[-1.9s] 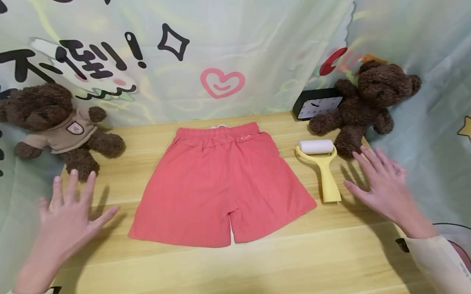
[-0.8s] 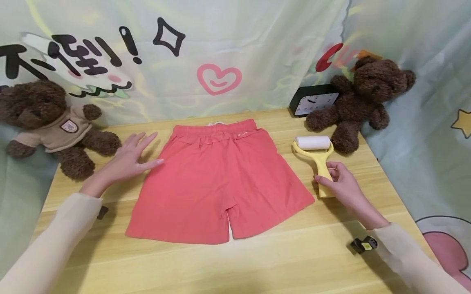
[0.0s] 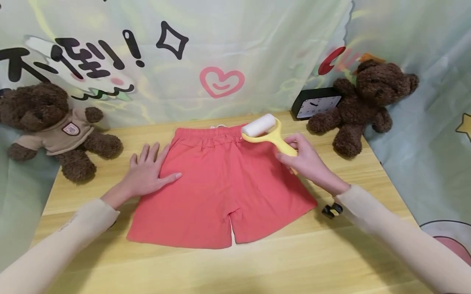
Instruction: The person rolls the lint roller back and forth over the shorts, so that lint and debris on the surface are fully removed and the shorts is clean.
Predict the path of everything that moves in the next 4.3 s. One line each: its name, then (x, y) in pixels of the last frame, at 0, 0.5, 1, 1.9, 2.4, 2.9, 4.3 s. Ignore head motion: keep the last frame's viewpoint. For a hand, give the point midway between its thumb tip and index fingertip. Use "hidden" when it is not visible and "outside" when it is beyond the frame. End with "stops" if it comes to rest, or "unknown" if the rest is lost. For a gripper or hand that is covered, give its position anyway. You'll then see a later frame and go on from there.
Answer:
yellow lint roller with white roll: (272, 136) (222, 134) (185, 136) (199, 139) (219, 135) (239, 133) (287, 128)
left hand: (177, 159) (174, 167) (172, 172) stops
right hand: (285, 150) (236, 142) (201, 143) (213, 144) (230, 136) (251, 135) (302, 131)

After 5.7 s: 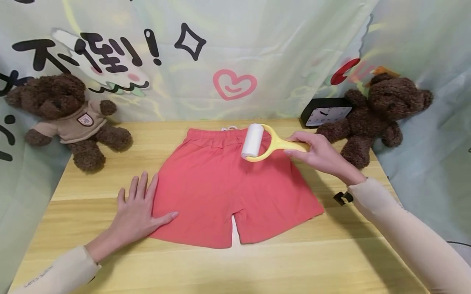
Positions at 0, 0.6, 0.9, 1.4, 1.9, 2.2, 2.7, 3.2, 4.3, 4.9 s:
yellow lint roller with white roll: (274, 143) (221, 154) (196, 160) (182, 164) (190, 164) (203, 164) (226, 161) (255, 158) (308, 157) (332, 158)
left hand: (169, 193) (166, 201) stops
right hand: (290, 149) (234, 162) (209, 168) (195, 170) (205, 171) (217, 171) (238, 165) (268, 161) (322, 162) (347, 163)

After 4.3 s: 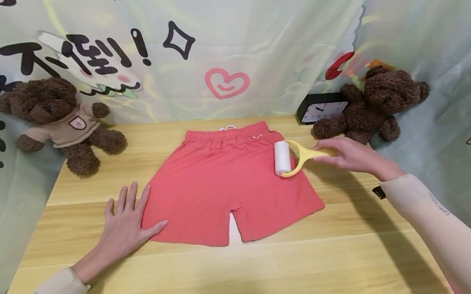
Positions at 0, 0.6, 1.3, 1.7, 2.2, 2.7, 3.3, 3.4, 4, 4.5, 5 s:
yellow lint roller with white roll: (304, 154) (328, 155) (292, 154) (237, 171) (182, 172) (167, 175) (165, 179) (166, 180) (176, 181) (195, 182) (222, 180)
left hand: (160, 205) (161, 204) (155, 208) (150, 213) (150, 216) stops
right hand: (318, 159) (344, 159) (308, 162) (254, 179) (195, 181) (180, 184) (180, 189) (181, 189) (193, 190) (213, 190) (237, 184)

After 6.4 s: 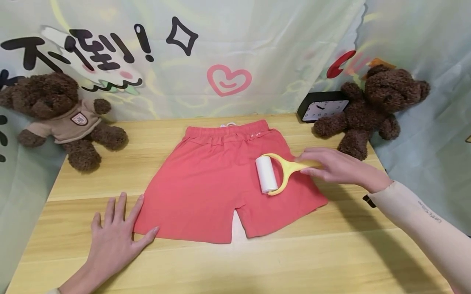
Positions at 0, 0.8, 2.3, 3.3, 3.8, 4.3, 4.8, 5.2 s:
yellow lint roller with white roll: (288, 168) (330, 166) (277, 165) (160, 212) (155, 213) (159, 215) (170, 218) (178, 220)
left hand: (153, 214) (153, 215) (137, 211) (141, 208) (137, 206) (141, 208) (144, 206) (146, 208)
right hand: (303, 171) (347, 168) (295, 174) (177, 222) (171, 224) (177, 228) (190, 231) (196, 231)

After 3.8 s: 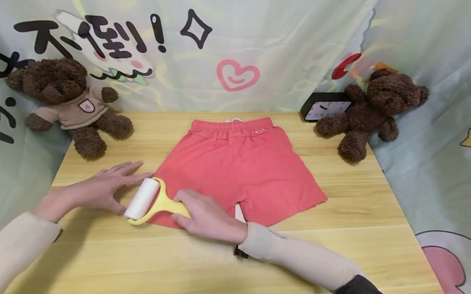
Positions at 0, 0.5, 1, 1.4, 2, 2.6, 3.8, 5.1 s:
yellow lint roller with white roll: (163, 203) (167, 204) (178, 208) (186, 209) (198, 210) (200, 209) (254, 204) (311, 201)
left hand: (143, 195) (148, 197) (150, 196) (152, 198) (157, 196) (161, 195) stops
right hand: (178, 214) (184, 218) (197, 220) (203, 221) (214, 220) (215, 219) (271, 208) (328, 206)

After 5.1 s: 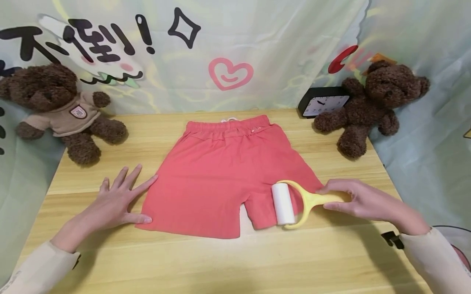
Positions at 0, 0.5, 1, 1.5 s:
yellow lint roller with white roll: (309, 201) (342, 201) (366, 204) (375, 187)
right hand: (326, 206) (360, 205) (387, 209) (398, 195)

